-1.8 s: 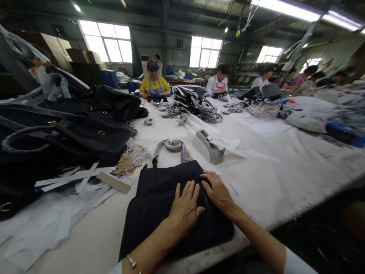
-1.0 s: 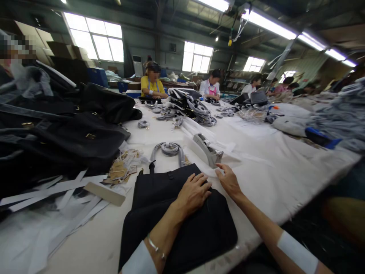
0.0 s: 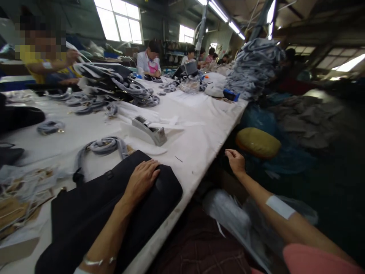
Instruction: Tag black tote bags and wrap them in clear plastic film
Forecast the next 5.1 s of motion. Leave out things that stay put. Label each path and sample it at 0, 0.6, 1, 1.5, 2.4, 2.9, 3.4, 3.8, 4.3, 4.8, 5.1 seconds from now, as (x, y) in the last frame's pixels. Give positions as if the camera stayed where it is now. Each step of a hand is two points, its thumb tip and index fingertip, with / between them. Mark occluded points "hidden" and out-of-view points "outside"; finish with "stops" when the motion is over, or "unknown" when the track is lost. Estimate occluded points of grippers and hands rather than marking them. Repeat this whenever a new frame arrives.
clear plastic film strip with white foam roll: hidden hidden (139, 113) (133, 101) (76, 184) (69, 208) (71, 208) (74, 206) (77, 205) (78, 206) (77, 208)
left hand: (159, 171)/(160, 164) (157, 172)/(160, 166) (157, 172)/(160, 167) (157, 170)/(159, 167) (20, 222)/(10, 219) (19, 245)/outside (20, 244)/outside (33, 236)/(17, 227) (40, 233)/(24, 226) (41, 231)/(25, 225) (38, 232)/(18, 225)
right hand: (228, 153)/(226, 152) (180, 126)/(178, 126) (151, 112)/(152, 113) (149, 105)/(151, 104) (171, 153)/(166, 142) (151, 148)/(148, 146) (185, 128)/(179, 127) (166, 155)/(160, 146) (145, 152)/(149, 151) (164, 134)/(165, 136) (181, 126)/(182, 128)

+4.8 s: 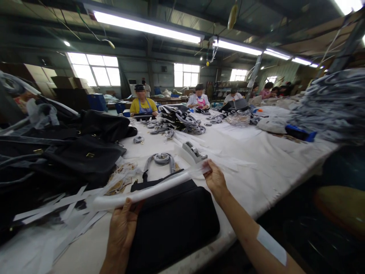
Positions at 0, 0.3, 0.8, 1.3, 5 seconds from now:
clear plastic film strip with white foam roll: (148, 191) (148, 192) (149, 192) (156, 191) (160, 200)
left hand: (131, 197)/(127, 189) (130, 197)/(126, 188) (130, 196)/(127, 189) (132, 198)/(130, 196) outside
right hand: (208, 159)/(209, 161) (224, 155)/(225, 158) (243, 157)/(247, 160) (202, 173)/(202, 170) (205, 164)/(207, 165)

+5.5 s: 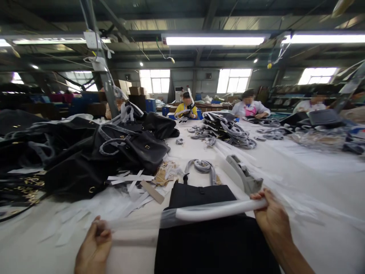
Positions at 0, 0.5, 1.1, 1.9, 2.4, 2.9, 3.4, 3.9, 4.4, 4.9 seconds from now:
black tote bag: (210, 234) (210, 234) (210, 234) (210, 234) (216, 243) (215, 238) stops
clear plastic film strip with white foam roll: (202, 214) (211, 195) (193, 211) (205, 211) (123, 193) (108, 247) stops
left hand: (102, 221)/(98, 220) (103, 224)/(103, 222) (159, 207)/(163, 203) (168, 198)/(166, 208) (153, 228)/(142, 249) (185, 224)/(184, 214) (185, 221)/(182, 214) (180, 212)/(176, 212) (177, 209)/(177, 212) (155, 240)/(176, 223)
right hand: (262, 190)/(267, 193) (272, 190)/(277, 191) (272, 189)/(263, 188) (260, 206)/(259, 208) (268, 223)/(268, 220) (267, 214)/(269, 216) (257, 224)/(255, 212) (234, 213)/(235, 217) (238, 214)/(239, 214) (275, 243)/(250, 229)

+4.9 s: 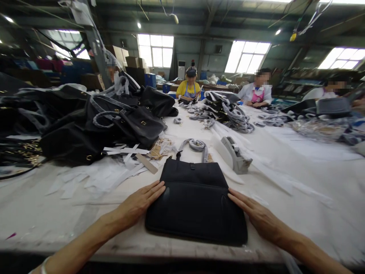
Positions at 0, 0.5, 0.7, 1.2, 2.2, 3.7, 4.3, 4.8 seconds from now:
black tote bag: (196, 200) (197, 182) (198, 179) (195, 175) (195, 181) (192, 182) stops
clear plastic film strip with white foam roll: (97, 203) (97, 203) (97, 203) (97, 203) (97, 203) (261, 189) (266, 189) (205, 181)
left hand: (146, 199)/(165, 188) (161, 186)/(165, 181) (167, 172)/(166, 172) (172, 162)/(167, 161) (186, 174)/(184, 177) (193, 190)/(196, 185) (193, 191)/(197, 186) (192, 191)/(197, 187)
right hand: (247, 208)/(229, 196) (232, 196)/(227, 187) (228, 180)/(228, 188) unknown

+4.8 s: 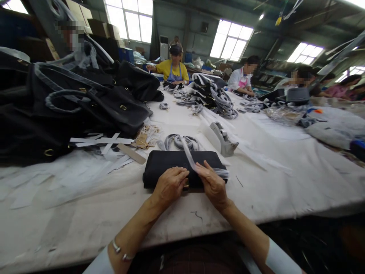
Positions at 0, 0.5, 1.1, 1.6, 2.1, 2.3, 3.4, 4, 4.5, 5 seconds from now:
clear plastic film strip with white foam roll: (200, 167) (204, 172) (194, 171) (195, 173) (196, 175) (197, 175) (194, 177) (196, 176) (191, 173) (194, 174)
left hand: (185, 178)/(190, 174) (187, 175)/(183, 169) (171, 163)/(172, 160) (168, 167)/(167, 162) (126, 193)/(127, 188) (129, 179)/(131, 176) (166, 174)/(171, 171) (174, 172)/(171, 176) stops
right hand: (201, 176)/(195, 169) (191, 181)/(183, 177) (199, 181)/(194, 169) (180, 191)/(173, 174) (180, 191)/(171, 179) (180, 191)/(171, 178) (175, 199)/(171, 175) (176, 198)/(172, 175) (204, 170)/(201, 166) (227, 172)/(225, 169)

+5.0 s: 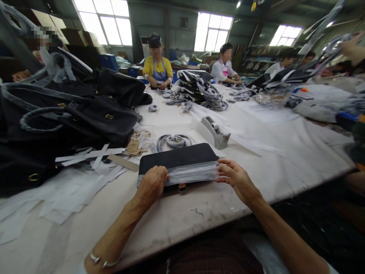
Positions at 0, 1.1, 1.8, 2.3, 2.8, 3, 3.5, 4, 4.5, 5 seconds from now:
clear plastic film strip with white foam roll: (188, 173) (188, 171) (182, 173) (185, 172) (183, 173) (181, 173) (181, 173) (169, 172) stops
left hand: (168, 174)/(166, 180) (168, 172)/(165, 178) (164, 165)/(166, 169) (169, 168)/(167, 170) (166, 170)/(165, 177) (162, 170)/(162, 178) (164, 169)/(162, 175) (201, 183)/(202, 166) (198, 182)/(201, 167) (197, 181)/(202, 169)
right hand: (219, 165)/(219, 163) (217, 159)/(221, 161) (204, 161)/(208, 164) (206, 160)/(209, 163) (205, 159)/(210, 162) (204, 159)/(209, 162) (201, 158)/(206, 161) (202, 157)/(204, 157) (212, 152)/(212, 154) (207, 157)/(213, 161)

